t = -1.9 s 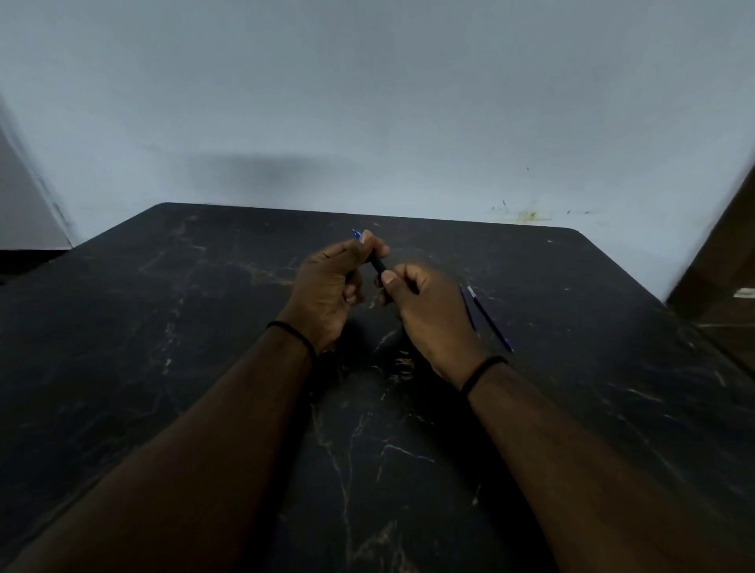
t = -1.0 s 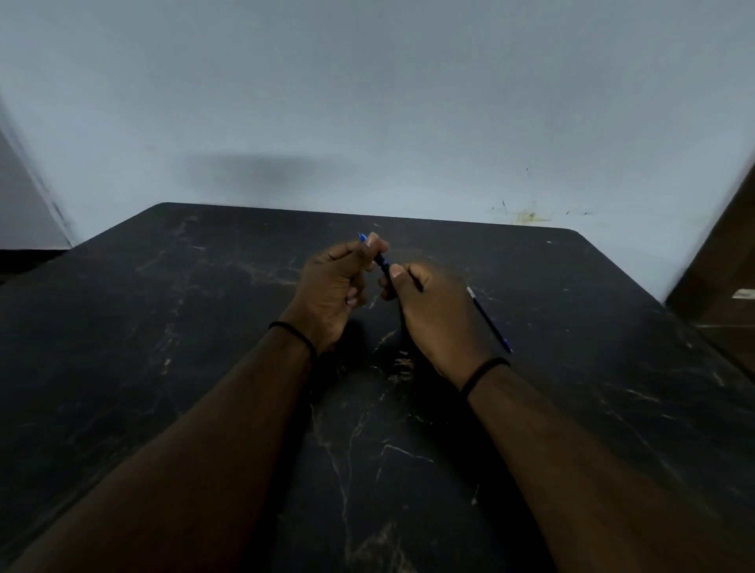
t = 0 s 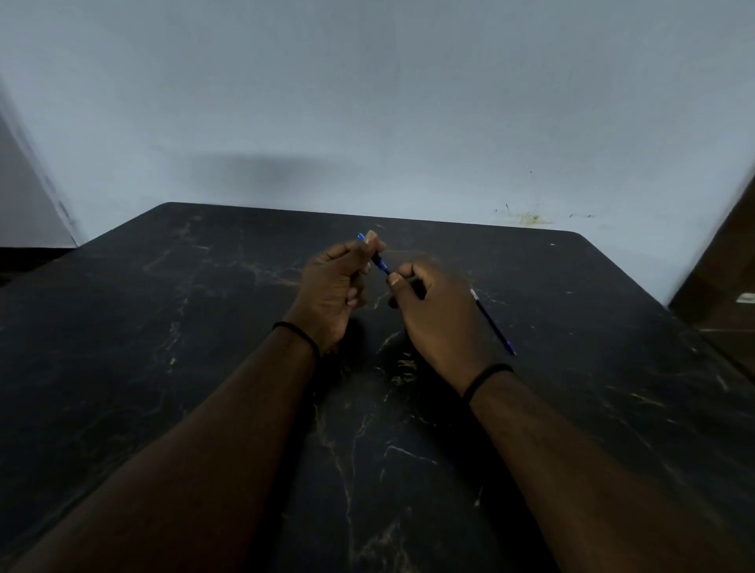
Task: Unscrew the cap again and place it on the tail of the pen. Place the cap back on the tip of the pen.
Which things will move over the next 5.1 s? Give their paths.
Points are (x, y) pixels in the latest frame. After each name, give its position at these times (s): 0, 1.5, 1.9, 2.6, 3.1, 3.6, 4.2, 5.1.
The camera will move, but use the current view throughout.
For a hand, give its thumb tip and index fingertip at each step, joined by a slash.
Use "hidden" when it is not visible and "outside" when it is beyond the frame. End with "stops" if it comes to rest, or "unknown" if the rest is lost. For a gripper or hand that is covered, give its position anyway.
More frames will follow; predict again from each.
black pen barrel: (407, 285) (427, 284) (396, 263) (386, 256) stops
blue-tipped pen grip section: (368, 246) (418, 281) (388, 259) (377, 253) stops
blue ink refill: (385, 268) (460, 220) (485, 224) (472, 229) (498, 293) (487, 299) (479, 300) hidden
left hand: (368, 239)/(382, 251) (426, 287)/(429, 300) (392, 260)/(400, 270) (381, 252)/(391, 264) stops
right hand: (397, 272)/(391, 284) (461, 229)/(461, 232) (489, 218)/(497, 210) (474, 238)/(475, 242) (485, 285)/(504, 305) (494, 297)/(502, 303) (477, 289)/(496, 321) (485, 286)/(496, 301)

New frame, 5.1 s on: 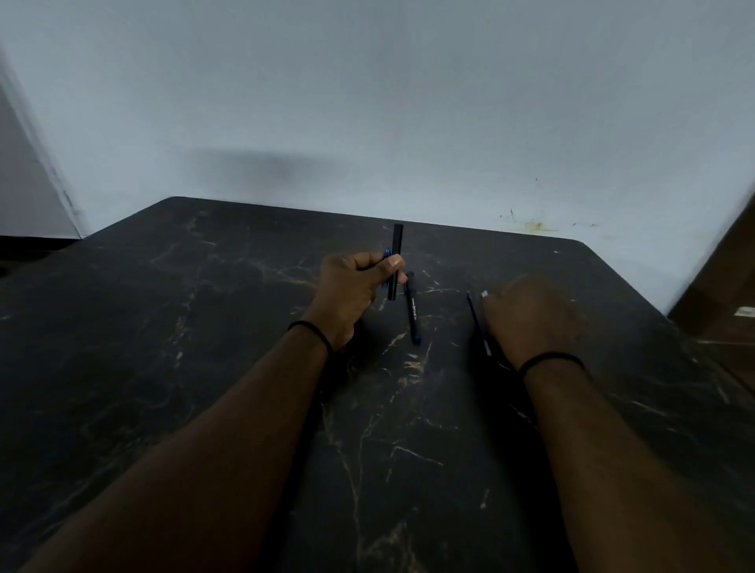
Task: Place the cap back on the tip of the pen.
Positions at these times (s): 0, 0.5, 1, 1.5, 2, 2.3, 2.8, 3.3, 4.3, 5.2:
black pen barrel: (395, 262) (397, 262) (399, 264) (407, 268) (415, 276) (426, 273) (447, 255) (420, 286) (426, 282) (424, 280)
blue-tipped pen grip section: (386, 259) (387, 259) (390, 259) (397, 263) (393, 277) (398, 278) (393, 254) (353, 251) (374, 251) (385, 256)
blue ink refill: (478, 323) (472, 307) (451, 303) (490, 232) (483, 237) (460, 238) (468, 213) (384, 268) (396, 265) hidden
left hand: (392, 257)/(399, 267) (393, 258)/(399, 266) (395, 259)/(401, 269) (402, 269)/(405, 273) (412, 282)/(415, 275) (421, 281)/(423, 277) (403, 251)/(411, 256) (343, 238)/(363, 248) (372, 237)/(386, 253) (386, 244)/(395, 259)
right hand: (491, 290)/(501, 306) (475, 296)/(487, 312) (447, 306)/(467, 325) (483, 233)/(491, 231) (474, 239)/(476, 239) (450, 238)/(455, 244) (448, 243)/(452, 249) (413, 279)/(416, 282) (417, 281)/(418, 276) (412, 287)/(428, 275)

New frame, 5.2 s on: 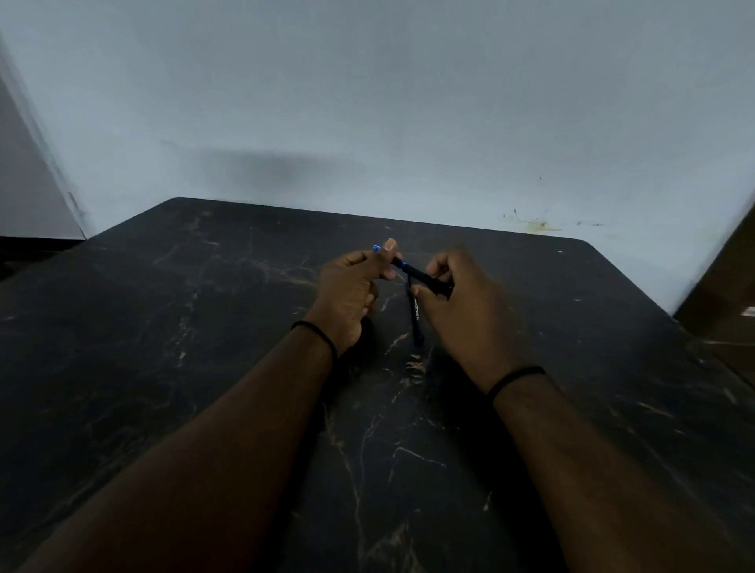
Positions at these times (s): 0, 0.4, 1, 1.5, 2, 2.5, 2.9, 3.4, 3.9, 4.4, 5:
blue-tipped pen grip section: (387, 256) (389, 257) (391, 257) (391, 258) (391, 257) (391, 257) (392, 258) (391, 260) (389, 257) (398, 246) (402, 242)
black pen cap: hidden hidden hidden hidden hidden hidden hidden hidden hidden (339, 301) (354, 274)
left hand: (388, 244)/(397, 259) (391, 245)/(398, 259) (392, 247)/(401, 260) (392, 247)/(399, 260) (393, 248)/(401, 261) (392, 247)/(399, 260) (393, 247)/(399, 260) (393, 250)/(398, 265) (388, 253)/(398, 266) (322, 254)/(305, 270) (363, 273)/(348, 291)
right hand: (414, 287)/(430, 275) (412, 287)/(429, 279) (418, 288)/(433, 287) (419, 286)/(431, 291) (419, 280)/(428, 290) (419, 284)/(430, 287) (422, 287)/(435, 281) (417, 286)/(432, 286) (413, 284)/(415, 304) (422, 273)/(428, 296) (432, 275)/(424, 282)

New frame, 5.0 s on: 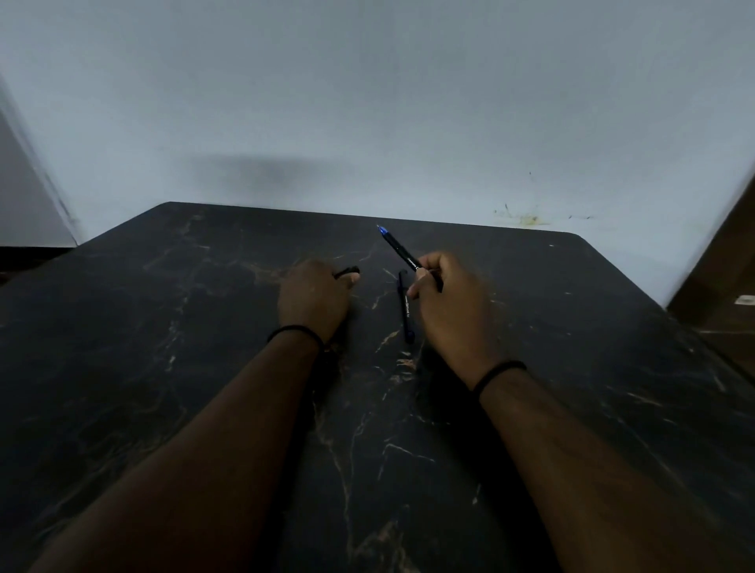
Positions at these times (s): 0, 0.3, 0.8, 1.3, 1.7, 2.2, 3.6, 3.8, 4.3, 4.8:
black pen barrel: (418, 267) (424, 271) (423, 275) (422, 275) (417, 273) (416, 276) (433, 271) (445, 292) (420, 313) (420, 316)
blue-tipped pen grip section: (390, 240) (391, 250) (390, 265) (387, 266) hidden hidden hidden hidden hidden hidden
black pen cap: (344, 273) (351, 264) (354, 262) (356, 261) (373, 262) (377, 270) (418, 239) (435, 266) (416, 282) (416, 283)
left hand: (353, 272)/(339, 290) (349, 264)/(356, 256) (351, 264)/(363, 255) (354, 265)/(368, 255) (355, 240)/(365, 252) (362, 260)/(372, 264) (359, 245)/(369, 259) (365, 252)/(373, 266) (370, 257)/(376, 270) (372, 257)/(376, 270)
right hand: (421, 272)/(413, 278) (438, 268)/(427, 280) (440, 273)/(427, 281) (434, 272)/(421, 278) (429, 270)/(417, 271) (427, 273)/(414, 276) (429, 274)/(439, 291) (440, 288)/(451, 310) (417, 292)/(432, 309) (426, 277)/(437, 307)

